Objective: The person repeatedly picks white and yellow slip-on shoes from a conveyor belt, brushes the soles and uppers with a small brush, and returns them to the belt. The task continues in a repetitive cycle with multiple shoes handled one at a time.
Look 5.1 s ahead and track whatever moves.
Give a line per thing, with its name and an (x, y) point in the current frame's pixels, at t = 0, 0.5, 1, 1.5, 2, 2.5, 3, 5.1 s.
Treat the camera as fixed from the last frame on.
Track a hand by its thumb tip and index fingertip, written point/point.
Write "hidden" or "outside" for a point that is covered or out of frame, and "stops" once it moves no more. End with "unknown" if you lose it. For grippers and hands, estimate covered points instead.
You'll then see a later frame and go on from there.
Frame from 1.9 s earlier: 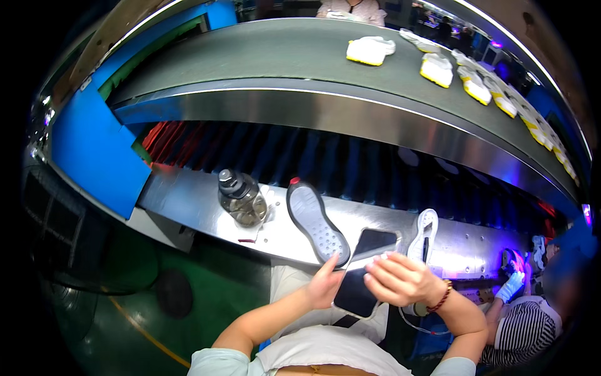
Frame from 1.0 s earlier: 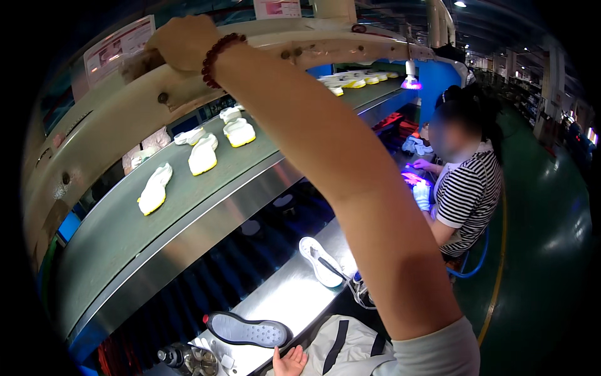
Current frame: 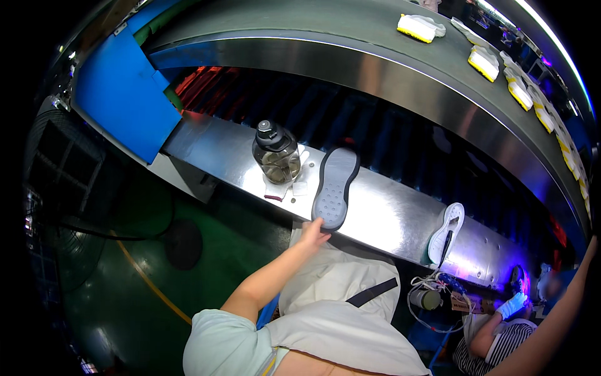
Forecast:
grey and black sole with red tip: (335, 186) (316, 209) (213, 202) (250, 173) (268, 180) stops
black-handled brush with hose: (447, 244) (447, 244) (447, 244) (447, 244) (447, 244) (469, 245) (466, 245) (418, 224)
white and yellow shoe sole: (420, 28) (420, 28) (420, 28) (420, 28) (420, 28) (439, 31) (507, 77) (386, 231)
white and yellow shoe sole: (484, 62) (484, 62) (484, 62) (484, 62) (484, 62) (484, 62) (534, 98) hidden
white and yellow shoe sole: (518, 90) (518, 90) (518, 90) (518, 90) (518, 90) (518, 90) (545, 107) hidden
left hand: (324, 220)/(323, 222) (269, 238)/(269, 236) (202, 245)/(206, 240) (229, 179)/(214, 182) (414, 51)/(415, 21) (431, 41)/(423, 33) (509, 95)/(501, 85) (366, 209)/(393, 214)
right hand: (493, 275)/(501, 253) (496, 279)/(510, 259) (410, 294)/(407, 293) (435, 282)/(415, 274) (433, 285)/(427, 278) (458, 265)/(461, 264) (453, 240)/(457, 237) (404, 217)/(407, 207)

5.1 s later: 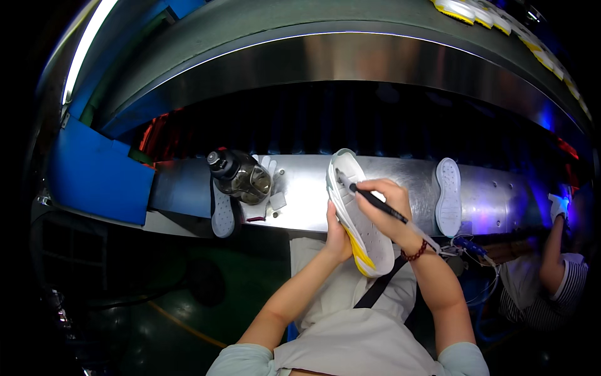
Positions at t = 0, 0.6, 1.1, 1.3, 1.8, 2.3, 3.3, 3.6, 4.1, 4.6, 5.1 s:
black-handled brush with hose: (375, 201) (393, 188) (385, 236) (389, 220) (396, 229) (399, 237) (388, 264) (381, 252) (403, 265) (399, 266) (410, 237)
white and yellow shoe sole: (358, 214) (355, 217) (343, 211) (343, 204) (319, 185) (300, 171) (310, 153) (317, 155) (364, 170) (368, 213) (353, 220)
left hand: (325, 201)/(359, 194) (315, 198)/(363, 192) (295, 196)/(347, 177) (292, 191)/(341, 172) (271, 185)/(328, 157) (246, 174)/(304, 135) (269, 192)/(334, 152) (272, 188)/(336, 151) (323, 192)/(355, 184) (344, 221)/(363, 208) (316, 206)/(343, 212)
right hand: (362, 197)/(361, 186) (382, 196)/(378, 182) (375, 247)/(366, 234) (381, 230)/(374, 216) (392, 242)/(385, 229) (395, 245)/(390, 231) (387, 275)/(380, 263) (374, 261)/(368, 248) (398, 280)/(389, 269) (395, 272)/(385, 268) (407, 246)/(399, 240)

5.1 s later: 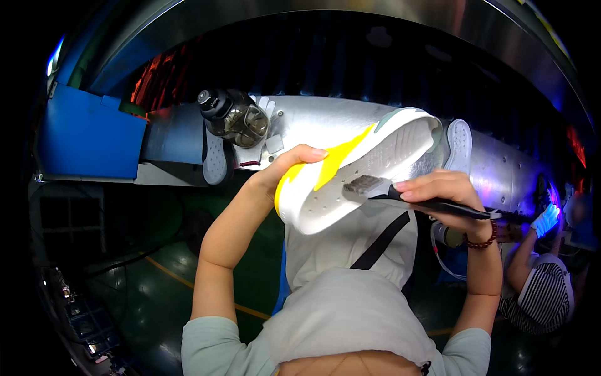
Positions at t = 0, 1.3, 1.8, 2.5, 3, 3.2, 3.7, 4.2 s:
black-handled brush with hose: (415, 197) (396, 169) (391, 160) (390, 163) (400, 161) (397, 167) (396, 239) (406, 201)
white and yellow shoe sole: (355, 171) (339, 173) (348, 181) (357, 175) (360, 175) (359, 175) (324, 166) (340, 174)
left hand: (314, 151)/(344, 161) (295, 140)/(350, 125) (303, 146)/(360, 140) (319, 139)/(363, 135) (324, 138)/(364, 133) (322, 137)/(367, 133) (269, 148)/(330, 125) (279, 144)/(343, 117)
right hand: (414, 207)/(406, 200) (391, 173)/(387, 158) (378, 161)/(376, 147) (376, 162)/(376, 148) (385, 160)/(388, 147) (383, 165)/(385, 151) (387, 245)/(381, 230) (394, 216)/(388, 196)

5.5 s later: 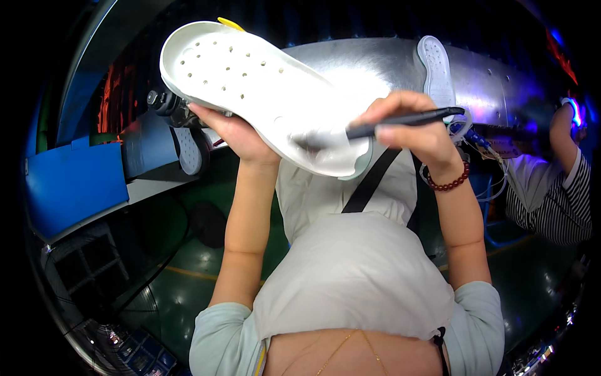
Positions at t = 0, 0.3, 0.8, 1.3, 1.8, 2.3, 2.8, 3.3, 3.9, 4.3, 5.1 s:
black-handled brush with hose: (380, 127) (386, 137) (373, 119) (367, 127) (356, 141) (356, 139) (385, 173) (382, 163) (392, 159) (407, 159) (384, 110)
white and yellow shoe sole: (266, 97) (262, 96) (257, 98) (245, 64) (257, 51) (264, 49) (339, 74) (331, 101) (311, 122) (297, 118) (329, 106)
left hand: (186, 116)/(220, 62) (180, 111)/(213, 61) (178, 105)/(223, 48) (188, 120)/(246, 60) (219, 111)/(267, 67) (219, 107)/(264, 61) (291, 80)/(329, 86) (307, 85)/(338, 98) (287, 109)/(312, 118) (252, 117)/(281, 123) (284, 120)/(319, 117)
right hand: (379, 139)/(368, 123) (385, 150)/(371, 134) (357, 133)/(349, 119) (368, 135)/(358, 118) (346, 157)/(334, 136) (360, 157)/(347, 133) (380, 190)/(366, 183) (381, 171)/(371, 169) (404, 161)/(386, 166) (423, 166)/(401, 166) (379, 122)/(366, 107)

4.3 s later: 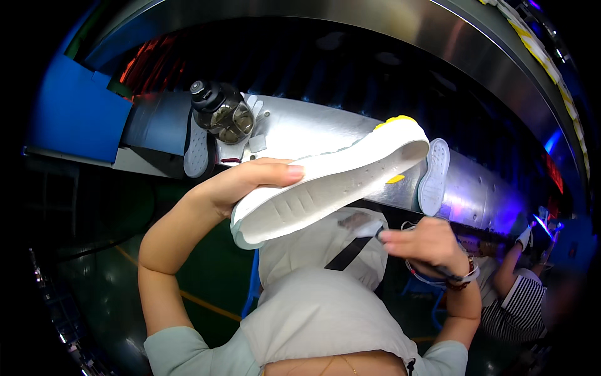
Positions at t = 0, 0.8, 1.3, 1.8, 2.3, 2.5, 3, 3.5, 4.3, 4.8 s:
black-handled brush with hose: (397, 243) (393, 200) (434, 211) (430, 221) (428, 224) (426, 224) (427, 225) (431, 221) (440, 226) (407, 200)
white and yellow shoe sole: (331, 183) (350, 179) (328, 130) outside outside stops
white and yellow shoe sole: hidden hidden outside outside outside outside outside outside (291, 176) (318, 175)
white and yellow shoe sole: hidden hidden outside outside outside outside (517, 13) (517, 13) hidden hidden
left hand: (304, 170)/(310, 179) (311, 175)/(337, 184) (258, 153)/(295, 150) outside outside outside outside outside (246, 159)/(310, 153) (275, 154)/(319, 151)
right hand: (407, 250)/(392, 247) (386, 208)/(380, 193) (432, 218)/(434, 205) (433, 226)/(435, 217) (433, 228)/(435, 221) (426, 229)/(429, 220) (429, 228)/(431, 222) (433, 224)/(436, 217) (442, 232)/(446, 222) (405, 202)/(405, 190)

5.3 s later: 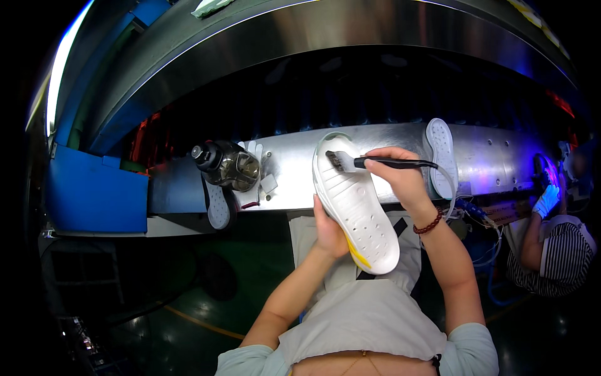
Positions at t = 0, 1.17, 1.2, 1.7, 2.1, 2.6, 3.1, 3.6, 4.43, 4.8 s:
black-handled brush with hose: (379, 163) (383, 220) (388, 211) (391, 222) (392, 212) (381, 242) (388, 224) (413, 231) (415, 231) (387, 199)
white and yellow shoe sole: (354, 203) (326, 185) (324, 182) (293, 164) (288, 156) (299, 137) (370, 152) (364, 204) (331, 202) (328, 193)
left hand: (314, 195)/(354, 183) (276, 183)/(325, 154) (274, 183)/(324, 152) (242, 179)/(293, 132) (230, 163)/(288, 116) (263, 179)/(326, 134) (334, 169)/(357, 163) (342, 199)/(358, 195) (263, 182)/(298, 178) (296, 163)/(341, 153)
right hand: (368, 165)/(366, 156) (377, 226)/(369, 212) (381, 225)/(373, 211) (390, 233)/(384, 222) (394, 221)/(390, 208) (381, 245)/(377, 232) (385, 239)/(375, 227) (407, 244)/(397, 236) (410, 239)/(405, 229) (379, 205)/(375, 192)

